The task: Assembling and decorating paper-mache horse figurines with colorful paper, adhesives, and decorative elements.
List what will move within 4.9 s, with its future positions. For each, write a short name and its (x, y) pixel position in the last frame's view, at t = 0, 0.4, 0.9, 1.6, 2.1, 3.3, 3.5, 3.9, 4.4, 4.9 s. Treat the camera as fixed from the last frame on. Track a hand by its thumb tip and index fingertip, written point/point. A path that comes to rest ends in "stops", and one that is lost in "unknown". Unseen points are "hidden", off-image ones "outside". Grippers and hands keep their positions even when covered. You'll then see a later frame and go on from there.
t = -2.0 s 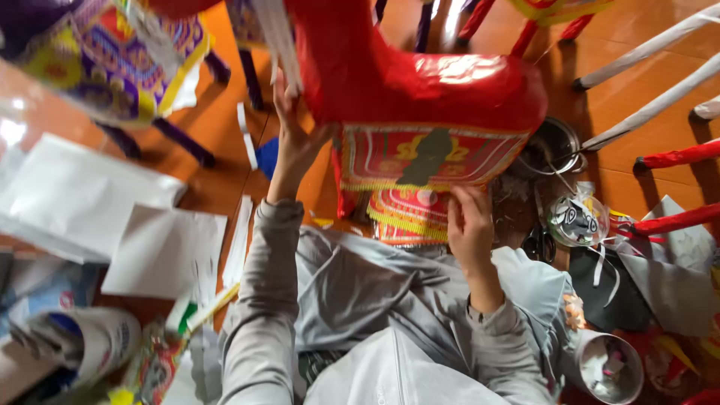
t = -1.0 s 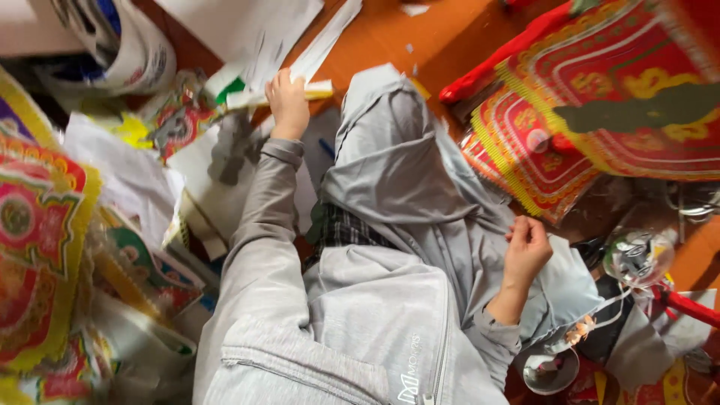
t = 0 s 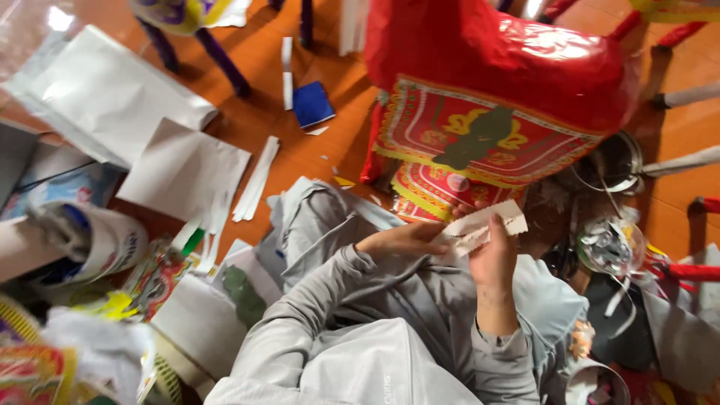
yellow fringed paper strip with white backing: (484, 226) (444, 213) (467, 199) (435, 204) (428, 207) (434, 200) stops
long thin glue brush: (608, 189) (608, 189) (677, 184) (507, 260) (456, 196) (466, 205) (477, 196) (468, 209) (456, 226) (441, 245)
left hand: (445, 252)/(451, 238) (420, 236)/(425, 238) (428, 216)/(432, 221) (418, 219)/(419, 219) (416, 228)/(420, 221) (416, 224)/(420, 221) stops
right hand: (494, 216)/(478, 205) (524, 222)/(528, 218) (624, 207)/(622, 208) (506, 276)/(505, 261) (453, 226)/(452, 212) (466, 246)/(465, 227) (470, 225)/(471, 210) (469, 248)/(466, 228) (459, 269)/(454, 249) (442, 292)/(439, 274)

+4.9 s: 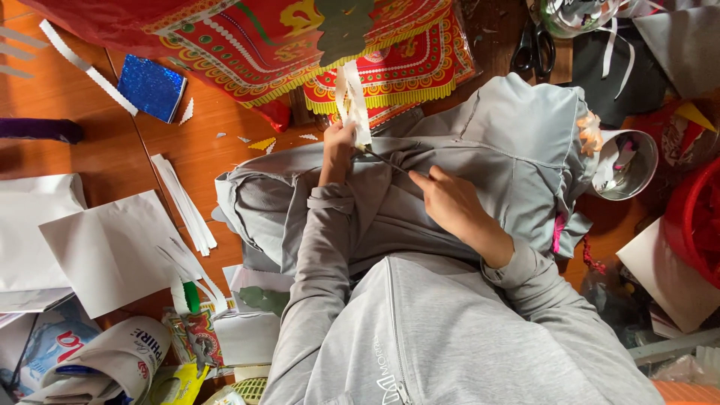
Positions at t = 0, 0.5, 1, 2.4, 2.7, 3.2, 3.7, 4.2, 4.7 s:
yellow fringed paper strip with white backing: (353, 104) (350, 103) (351, 99) (352, 99) (355, 104) (349, 92) (345, 136) (345, 190) (330, 201)
long thin glue brush: (388, 162) (384, 155) (375, 140) (391, 66) (394, 76) outside (558, 95) stops
left hand: (355, 123)/(359, 118) (322, 114)/(365, 121) (335, 115)/(367, 124) (355, 130)/(363, 130) (358, 132)/(366, 132) (368, 128)/(363, 133) (361, 151)/(369, 152) (329, 172)/(354, 175) (321, 261)/(311, 216)
right hand: (426, 190)/(412, 174) (418, 180)/(404, 162) (412, 165)/(394, 148) (403, 85)/(398, 76) (377, 79)/(377, 71) (576, 17)/outside (434, 72)/(432, 66) (359, 207)/(350, 199) (362, 153)/(362, 142)

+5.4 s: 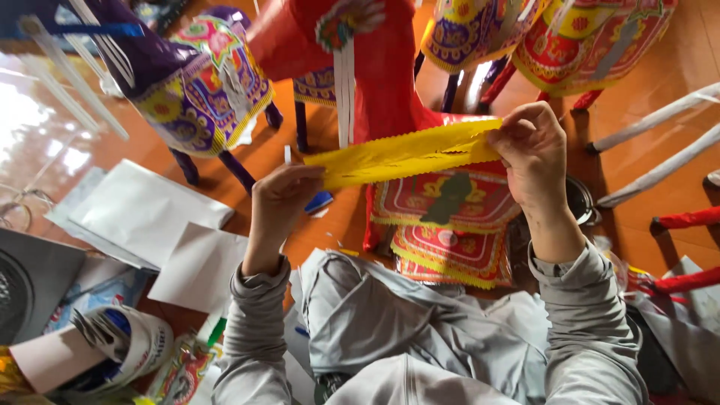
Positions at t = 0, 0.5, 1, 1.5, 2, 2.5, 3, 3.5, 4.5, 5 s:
yellow fringed paper strip with white backing: (403, 155) (432, 210) (385, 149) outside outside outside (385, 18) (378, 21) (395, 29) (399, 30)
left hand: (316, 180)/(318, 167) (421, 171)/(414, 139) (349, 95)/(366, 75) outside outside outside outside outside outside outside
right hand: (494, 132)/(511, 122) (429, 164)/(417, 118) (456, 214)/(440, 152) outside unknown

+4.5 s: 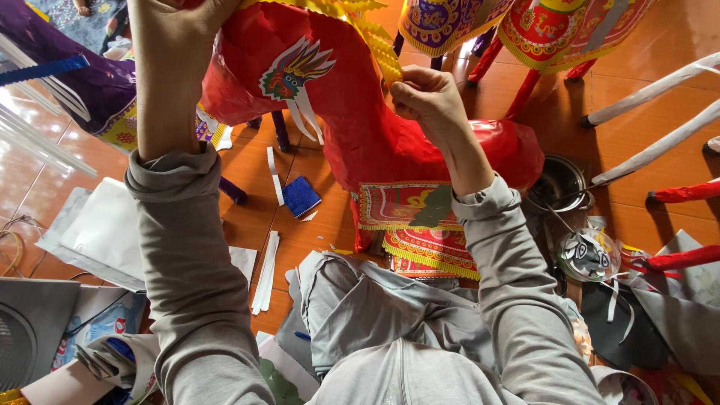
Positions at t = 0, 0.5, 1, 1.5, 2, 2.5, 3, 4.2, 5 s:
red paper-mache horse: (405, 152) (405, 152) (373, 164) (392, 155) (392, 155) (392, 155) (451, 140) (404, 143) (411, 127)
yellow fringed paper strip with white backing: (354, 17) (364, 15) (247, 23) (333, 40) (375, 51) (389, 68) (403, 84) stops
left hand: outside outside outside outside (215, 2)/outside (336, 214)/(338, 211) (408, 237)/(408, 224) (361, 224)/(344, 206) (363, 272)/(367, 266)
right hand: (398, 84)/(393, 82) (390, 92)/(385, 83) (377, 89)/(375, 80) (390, 76)/(415, 34) (388, 89)/(399, 58) (419, 237)/(417, 234) (369, 217)/(384, 182) (468, 166)/(484, 149) (521, 216)/(531, 198)

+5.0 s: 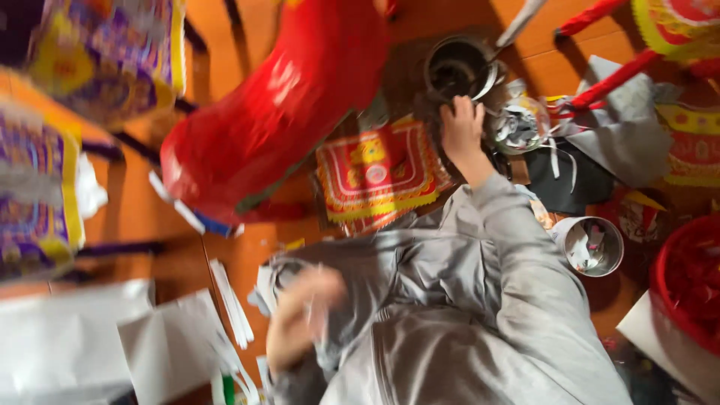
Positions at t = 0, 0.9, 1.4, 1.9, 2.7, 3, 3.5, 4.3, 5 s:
long thin glue brush: hidden (440, 96) (455, 27) outside (501, 57) (451, 99) (442, 107) (448, 129) (397, 145)
right hand: (443, 129)/(442, 106) (459, 113)/(451, 111) (480, 112)/(465, 100) (451, 97)/(437, 77) (498, 116)/(494, 102) (466, 109)/(464, 101) (447, 106)/(444, 99) (460, 140)/(453, 140) (425, 186)/(426, 173)

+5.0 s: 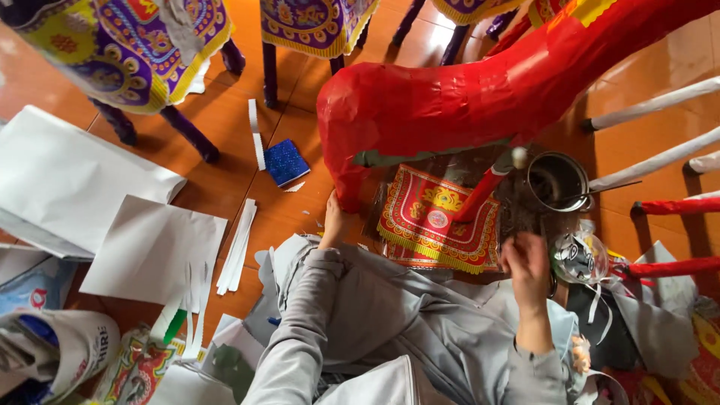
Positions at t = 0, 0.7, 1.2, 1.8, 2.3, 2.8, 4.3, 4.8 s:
red paper-mache horse: (450, 107) (449, 111) (441, 115) (435, 112) (440, 117) (448, 112) (453, 115) (468, 107)
long thin glue brush: (519, 197) (432, 180) (362, 185) (440, 182) (448, 181) (399, 181) (385, 193) (557, 198)
right hand: (507, 245)/(513, 236) (443, 224)/(439, 223) (379, 218)/(383, 210) (451, 224)/(453, 221) (438, 215)/(439, 215) (416, 221)/(414, 214) (400, 234)/(397, 231) (550, 212)/(550, 217)

